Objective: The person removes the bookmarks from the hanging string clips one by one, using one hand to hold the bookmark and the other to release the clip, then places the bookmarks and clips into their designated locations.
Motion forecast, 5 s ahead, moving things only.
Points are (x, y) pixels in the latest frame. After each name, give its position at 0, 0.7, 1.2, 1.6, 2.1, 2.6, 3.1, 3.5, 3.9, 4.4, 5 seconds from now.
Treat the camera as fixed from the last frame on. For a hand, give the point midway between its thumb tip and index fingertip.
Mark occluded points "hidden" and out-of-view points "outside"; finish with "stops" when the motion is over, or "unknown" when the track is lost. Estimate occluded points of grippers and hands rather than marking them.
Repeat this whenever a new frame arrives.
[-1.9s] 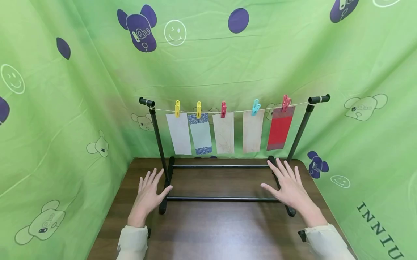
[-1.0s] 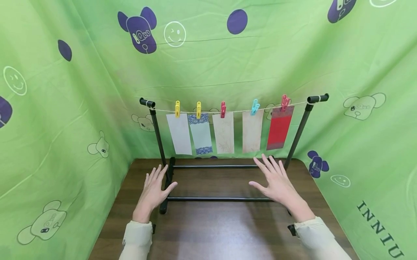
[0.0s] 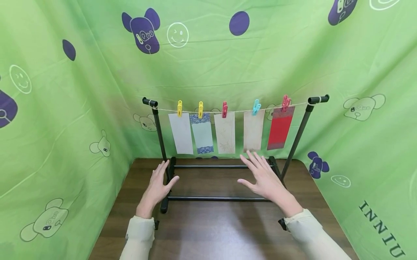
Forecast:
left hand: (184, 168) (186, 162) (186, 159) (186, 156) (188, 154) (189, 151) (190, 150) (190, 149) (190, 150) (191, 151) (189, 154)
right hand: (250, 168) (242, 164) (236, 159) (232, 155) (225, 151) (219, 142) (212, 134) (206, 129) (203, 124) (201, 118) (198, 113)

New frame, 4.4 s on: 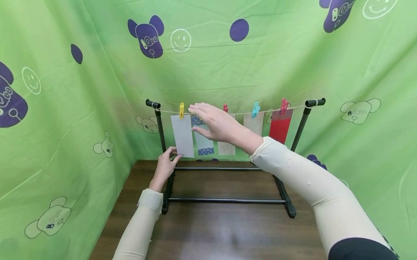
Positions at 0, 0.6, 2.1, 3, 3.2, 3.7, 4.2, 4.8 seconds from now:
yellow clothespin: (182, 110) (182, 110) (181, 110) (182, 111) (183, 110) (184, 111) (185, 109) (191, 111)
right hand: (202, 119) (199, 115) (192, 107) (194, 110) (195, 109) (197, 110) (198, 108) (203, 112)

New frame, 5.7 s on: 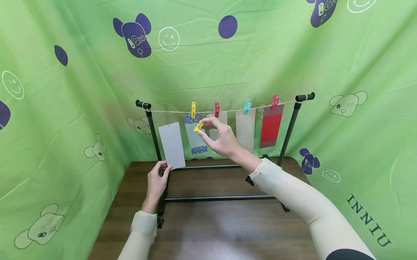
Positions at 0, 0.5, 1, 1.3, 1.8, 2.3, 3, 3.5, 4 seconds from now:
white bookmark: (172, 146) (171, 148) (171, 150) (171, 152) (173, 155) (170, 154) (169, 155) (168, 159) (166, 162)
yellow clothespin: (199, 126) (208, 133) (217, 138) (223, 145) (229, 151) (234, 152) (240, 159) (244, 164) (249, 173)
left hand: (181, 165) (181, 168) (181, 170) (181, 173) (182, 175) (180, 174) (179, 176) (178, 179) (176, 183)
right hand: (210, 128) (218, 134) (227, 140) (233, 146) (240, 153) (244, 154) (250, 160) (255, 166) (259, 174)

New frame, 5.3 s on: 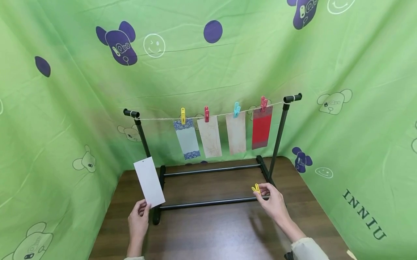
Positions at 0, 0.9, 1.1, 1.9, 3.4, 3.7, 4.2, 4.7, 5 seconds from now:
white bookmark: (149, 182) (143, 188) (141, 189) (141, 191) (143, 192) stops
yellow clothespin: (256, 188) (259, 195) (260, 197) (262, 202) (262, 206) stops
left hand: (160, 202) (152, 208) (150, 209) (147, 210) (147, 206) stops
right hand: (267, 190) (270, 197) (271, 198) (273, 203) (274, 207) stops

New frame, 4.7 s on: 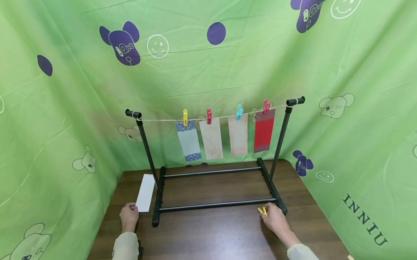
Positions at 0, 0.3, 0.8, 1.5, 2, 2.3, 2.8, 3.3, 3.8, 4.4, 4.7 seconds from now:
left hand: (145, 206) (145, 207) (146, 207) (145, 208) (149, 204) (153, 199) (159, 195) (166, 189) (173, 184) (181, 176) (184, 173)
right hand: (275, 211) (276, 212) (275, 212) (273, 206) (269, 201) (265, 196) (261, 191) (258, 187) (253, 183) (248, 179) (245, 176)

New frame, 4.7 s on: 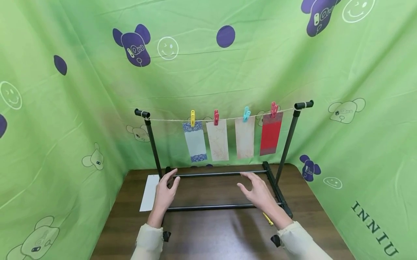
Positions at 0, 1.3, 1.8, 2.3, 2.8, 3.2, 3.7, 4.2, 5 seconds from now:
left hand: (190, 173) (196, 161) (197, 160) (199, 159) (203, 158) (204, 159) stops
right hand: (250, 178) (240, 165) (236, 160) (231, 155) (227, 149) (223, 145) (215, 138) (211, 131) (205, 120)

